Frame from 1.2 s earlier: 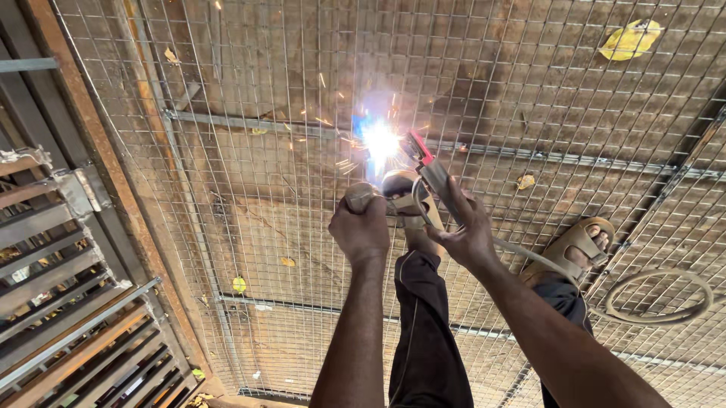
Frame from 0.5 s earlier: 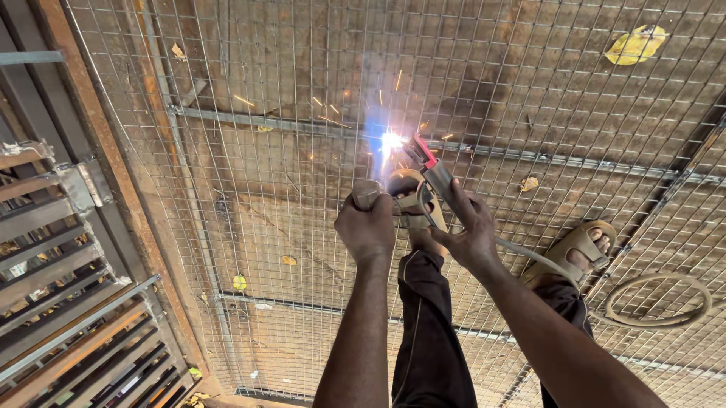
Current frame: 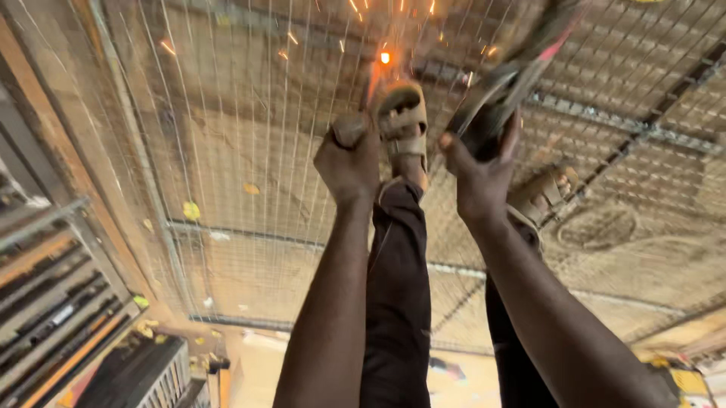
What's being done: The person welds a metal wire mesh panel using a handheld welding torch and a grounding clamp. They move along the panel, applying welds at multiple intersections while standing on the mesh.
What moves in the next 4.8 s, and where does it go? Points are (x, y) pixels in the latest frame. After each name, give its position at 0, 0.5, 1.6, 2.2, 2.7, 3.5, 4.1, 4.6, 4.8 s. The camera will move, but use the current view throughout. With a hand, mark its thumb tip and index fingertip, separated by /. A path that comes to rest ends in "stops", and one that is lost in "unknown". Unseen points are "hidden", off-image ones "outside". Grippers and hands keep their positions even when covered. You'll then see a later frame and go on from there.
red and black welding electrode holder with cable: (510, 85) (437, 93) (363, 84) (362, 85) (357, 84) (357, 86) (407, 75) (443, 142) (433, 135)
steel hammer-like tool with rod: (355, 120) (296, 118) (253, 75) (260, 84) (259, 83) (257, 72) (265, 69) stops
left hand: (368, 133)/(357, 133) (307, 136)/(305, 132) (261, 74)/(267, 88) (275, 86)/(278, 87) (274, 86)/(275, 87) (264, 82)/(266, 83) (275, 66)/(271, 84) (284, 82)/(282, 94) (276, 85)/(267, 90)
right hand: (443, 149)/(503, 108) (383, 149)/(439, 106) (341, 155)/(384, 85) (342, 150)/(379, 83) (341, 149)/(373, 81) (342, 152)/(378, 84) (376, 100)/(394, 84) (420, 176)/(428, 154) (405, 167)/(423, 148)

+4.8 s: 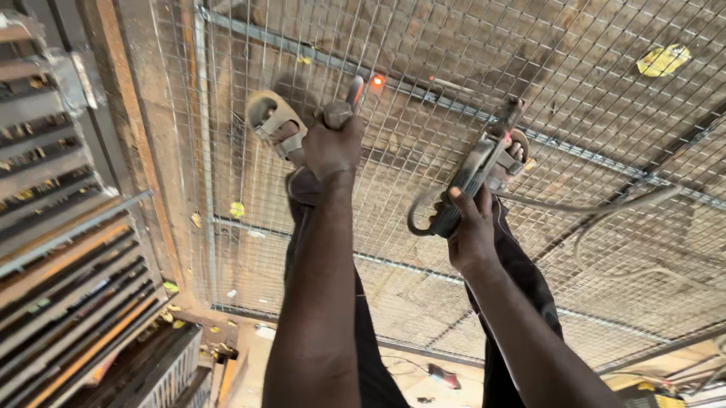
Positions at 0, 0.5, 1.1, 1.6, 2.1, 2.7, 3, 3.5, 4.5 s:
red and black welding electrode holder with cable: (476, 170) (418, 155) (376, 110) (353, 68) (357, 86) (348, 92) (352, 94) (356, 102) (357, 105)
steel hammer-like tool with rod: (345, 107) (293, 114) (267, 106) (257, 98) stops
left hand: (353, 120)/(342, 121) (299, 142)/(291, 130) (268, 122)/(265, 114) (260, 114)/(257, 106) (263, 116)/(259, 109) (266, 122)/(261, 113) (265, 121)/(258, 109) (265, 124)/(255, 105) (266, 119)/(264, 112)
right hand: (454, 194)/(466, 178) (379, 182)/(423, 163) (337, 157)/(392, 121) (342, 135)/(372, 66) (338, 148)/(376, 96) (328, 151)/(368, 101) (330, 138)/(372, 100) (331, 153)/(374, 114) (328, 151)/(375, 113)

